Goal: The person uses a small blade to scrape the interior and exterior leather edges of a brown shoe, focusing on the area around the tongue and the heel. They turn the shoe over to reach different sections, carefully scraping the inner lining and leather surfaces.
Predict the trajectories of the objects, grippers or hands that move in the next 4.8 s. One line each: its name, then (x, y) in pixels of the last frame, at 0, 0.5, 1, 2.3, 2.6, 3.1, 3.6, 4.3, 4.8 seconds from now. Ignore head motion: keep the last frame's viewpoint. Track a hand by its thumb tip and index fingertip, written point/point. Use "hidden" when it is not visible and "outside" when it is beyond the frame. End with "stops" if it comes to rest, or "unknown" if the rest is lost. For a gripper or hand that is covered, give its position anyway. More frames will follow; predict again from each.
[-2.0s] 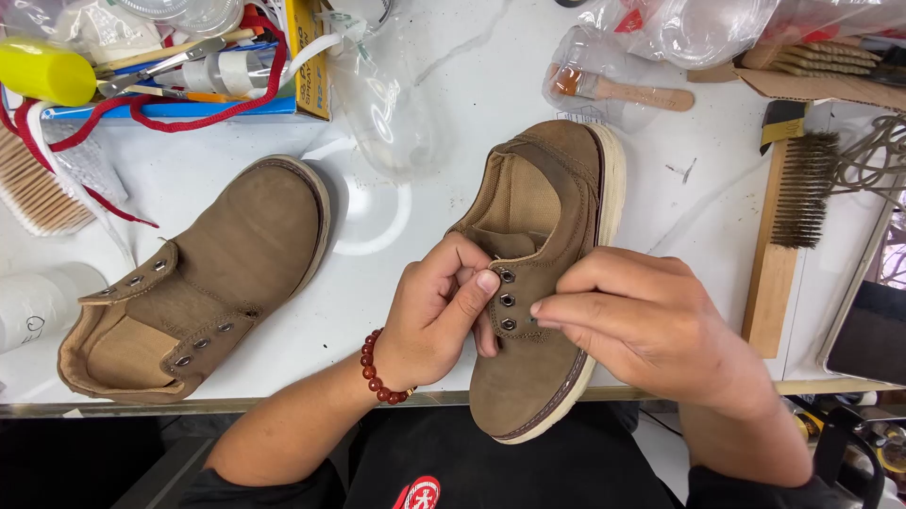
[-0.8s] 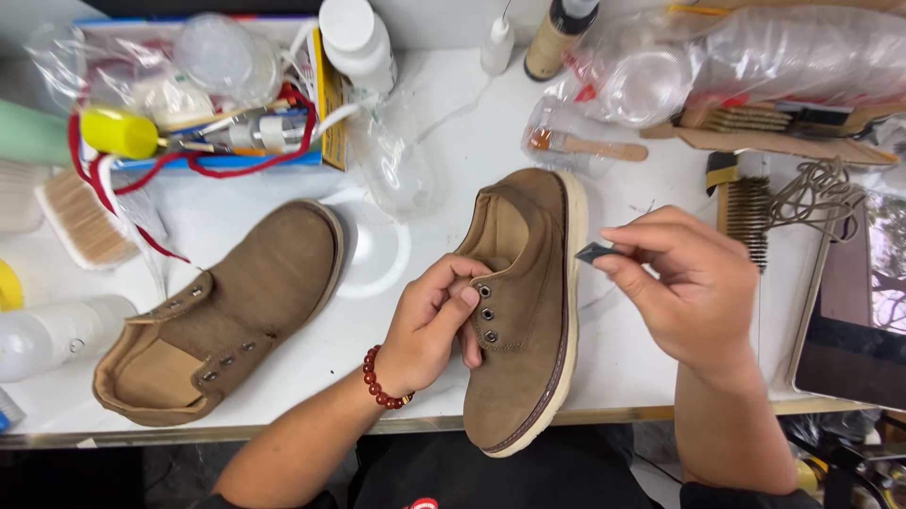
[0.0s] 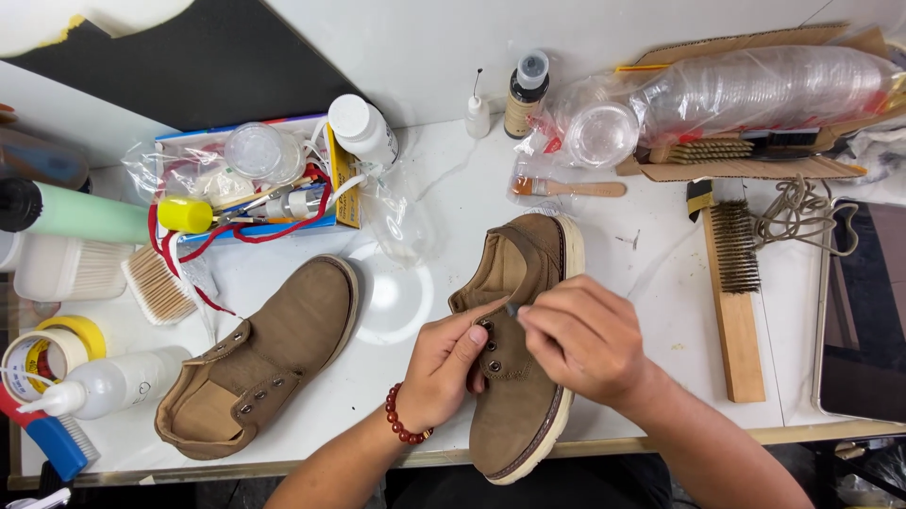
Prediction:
brown suede shoe: (521, 346) (524, 339) (512, 338) (528, 341) (528, 341) (518, 349) (519, 349) (512, 353) (481, 398)
small dark gray blade: (512, 308) (555, 261) (546, 272) (537, 279) (570, 246) (508, 313) (509, 309) (500, 334) (501, 346)
left hand: (481, 328)/(506, 306) (481, 324)/(501, 299) (485, 319)/(476, 304) (494, 342)/(502, 325) (494, 331)/(493, 327) (477, 327)/(499, 320) (485, 330)/(504, 320) (481, 321)/(495, 326) (434, 359)/(454, 365)
right hand: (525, 310)/(530, 308) (568, 269)/(576, 261) (558, 282)/(559, 271) (545, 281)/(546, 270) (578, 250)/(580, 238) (522, 313)/(521, 309) (520, 308)/(522, 307) (519, 333)/(511, 332) (511, 345)/(516, 340)

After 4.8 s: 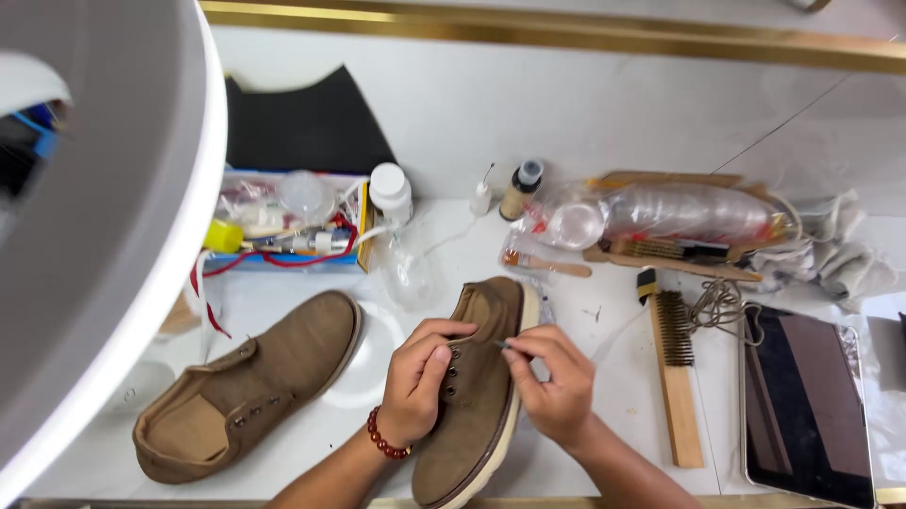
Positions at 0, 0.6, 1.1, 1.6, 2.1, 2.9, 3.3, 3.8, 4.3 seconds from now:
brown suede shoe: (477, 389) (428, 474) (472, 394) (483, 377) (487, 365) (484, 362) (489, 358) (498, 364) (498, 364)
small dark gray blade: (501, 345) (476, 401) (512, 356) (504, 334) (503, 331) (499, 331) (509, 316) (532, 290) (523, 297)
left hand: (444, 346)/(456, 360) (414, 423)/(421, 399) (469, 344)/(472, 336) (486, 328)/(470, 331) (488, 321)/(472, 325) (473, 311)/(472, 323) (471, 307)/(479, 322) (488, 317)/(485, 326) (482, 314)/(482, 320)
right hand: (509, 347)/(515, 341) (483, 407)/(481, 401) (520, 362)/(521, 354) (511, 338)/(516, 331) (510, 333)/(516, 325) (508, 334)/(512, 325) (513, 322)/(519, 316) (531, 296)/(540, 291) (525, 309)/(531, 301)

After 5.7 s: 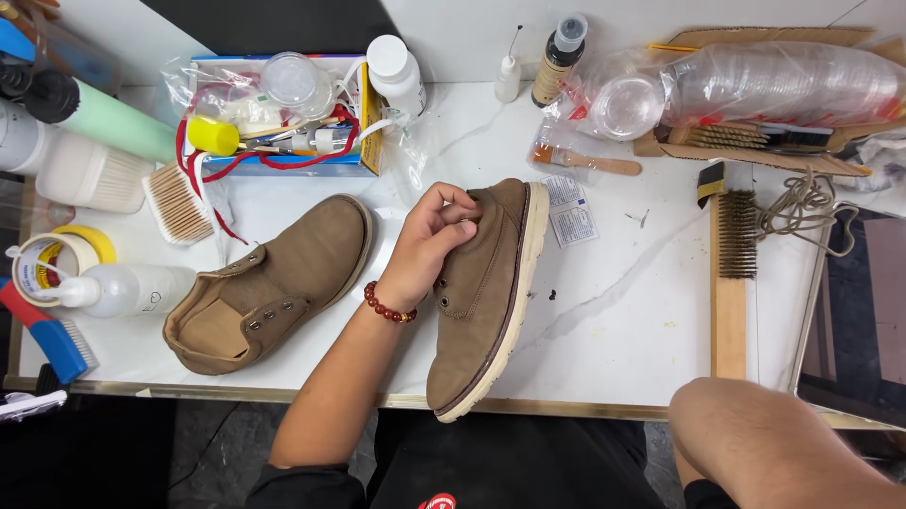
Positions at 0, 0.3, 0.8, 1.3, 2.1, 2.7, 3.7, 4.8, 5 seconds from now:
brown suede shoe: (486, 294) (502, 280) (507, 240) (512, 239) (522, 246) (509, 247) (498, 242) (469, 339) (468, 337)
small dark gray blade: hidden hidden hidden (692, 192) (718, 171) (551, 272) (552, 247) (537, 289) (536, 293)
left hand: (467, 227)/(469, 209) (484, 262)/(464, 220) (490, 303)/(450, 267) (505, 300)/(467, 268) (517, 317)/(473, 293) (522, 316)/(472, 288) (511, 310)/(461, 280) (512, 323)/(492, 282) (515, 328)/(495, 282)
right hand: outside outside/(802, 501) (748, 445)/(736, 436) (717, 182)/(691, 185) (749, 154)/(727, 157) (570, 271)/(571, 265) (565, 248)/(574, 239) (548, 290)/(545, 272) (547, 288)/(542, 270)

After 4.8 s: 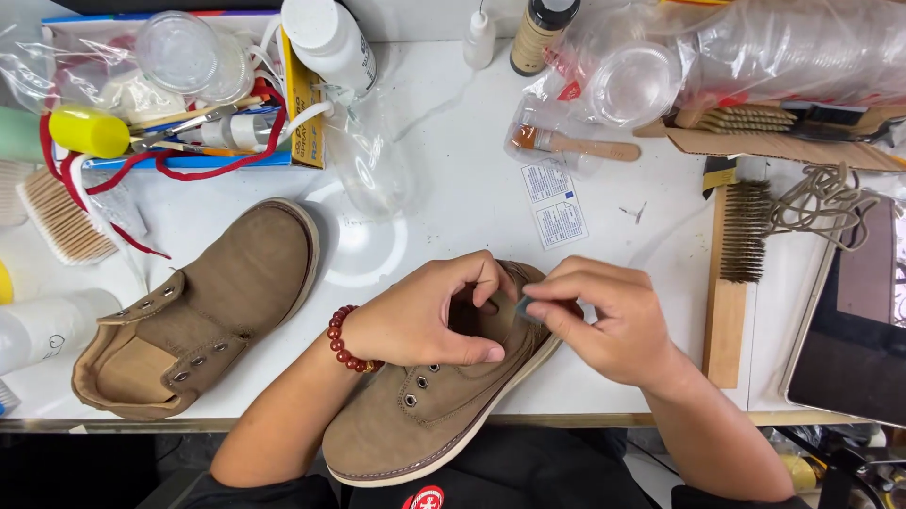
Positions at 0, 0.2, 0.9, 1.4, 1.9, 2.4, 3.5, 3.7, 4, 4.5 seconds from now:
small dark gray blade: (525, 308) (524, 317) (524, 307) (521, 310) (514, 323) (507, 336) (520, 289) stops
right hand: (539, 307)/(535, 289) (538, 307)/(532, 290) (538, 303)/(530, 285) (534, 301)/(525, 285) (528, 318)/(519, 301) (522, 326)/(517, 312) (534, 289)/(533, 282) (537, 288)/(533, 279) (540, 289)/(533, 278) (535, 295)/(530, 283)

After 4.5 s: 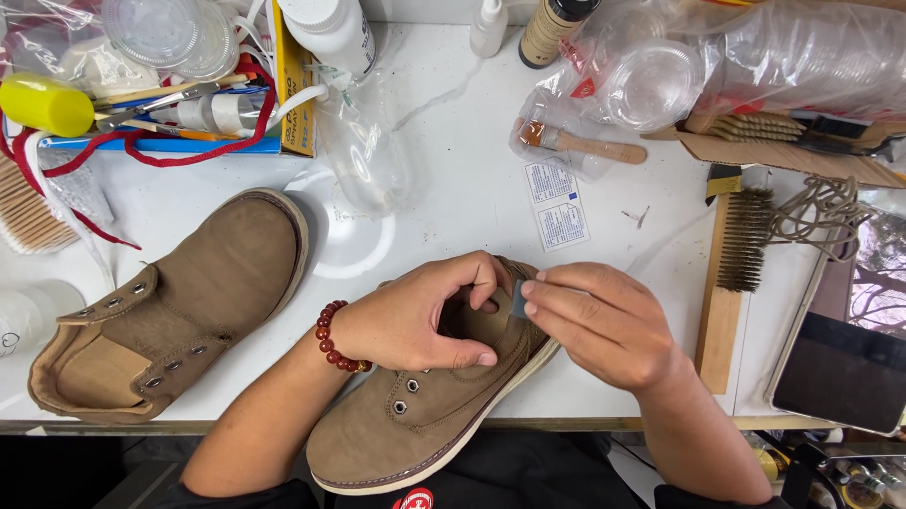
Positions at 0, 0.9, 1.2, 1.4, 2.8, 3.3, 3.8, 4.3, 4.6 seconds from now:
brown suede shoe: (432, 382) (429, 385) (437, 389) (438, 391) (461, 384) (476, 362) (452, 364) (442, 349) (442, 330)
small dark gray blade: (520, 298) (519, 304) (534, 280) (524, 284) (543, 505) (558, 494) (526, 484) (504, 467) (502, 462)
left hand: (494, 365)/(469, 307) (489, 363)/(470, 306) (493, 359)/(471, 305) (493, 361)/(471, 307) (396, 470)/(447, 373) (461, 456)/(486, 393) (429, 472)/(455, 383) (434, 441)/(438, 370) (437, 427)/(441, 356)
right hand: (542, 307)/(538, 296) (539, 306)/(538, 304) (560, 285)/(554, 277) (546, 290)/(542, 283) (549, 486)/outside (566, 492)/outside (541, 468)/outside (522, 451)/(525, 495) (515, 445)/(518, 486)

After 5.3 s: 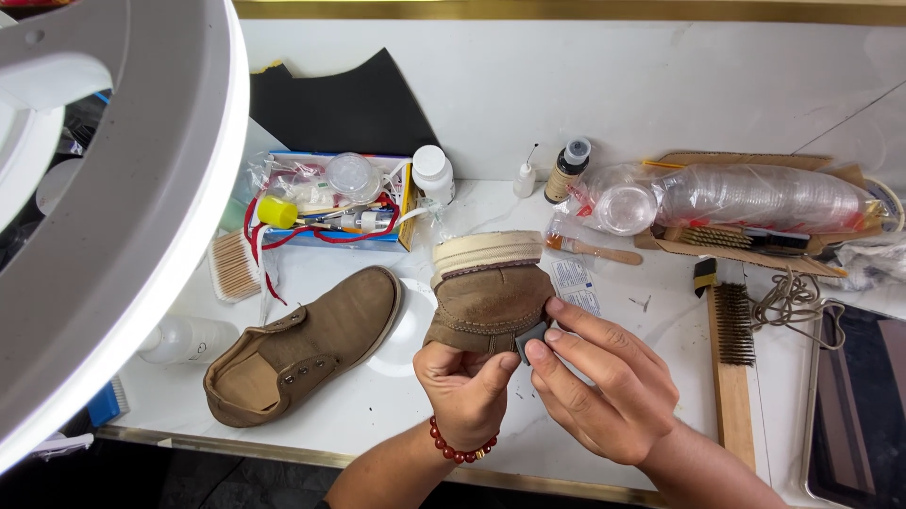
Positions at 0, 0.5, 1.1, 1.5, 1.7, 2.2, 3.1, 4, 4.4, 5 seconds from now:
brown suede shoe: (488, 297) (485, 296) (482, 298) (475, 302) (477, 298) (476, 291) (471, 299) (465, 294) stops
small dark gray blade: (529, 339) (533, 339) (522, 337) (526, 333) (527, 328) (524, 323) (527, 327) (516, 324) (523, 324) (515, 327)
left hand: (509, 362)/(496, 323) (504, 360)/(487, 320) (488, 364)/(471, 322) (482, 363)/(465, 327) (482, 361)/(463, 324) (480, 357)/(460, 315) (472, 363)/(450, 307) (464, 357)/(440, 298) stops
right hand: (531, 357)/(533, 343) (534, 354)/(539, 340) (533, 343)/(528, 334) (527, 339)/(526, 332) (533, 329)/(528, 325) (532, 325)/(528, 323) (533, 327)/(531, 323) (527, 323)/(528, 321) (522, 322)/(528, 320) (521, 324)/(521, 325)

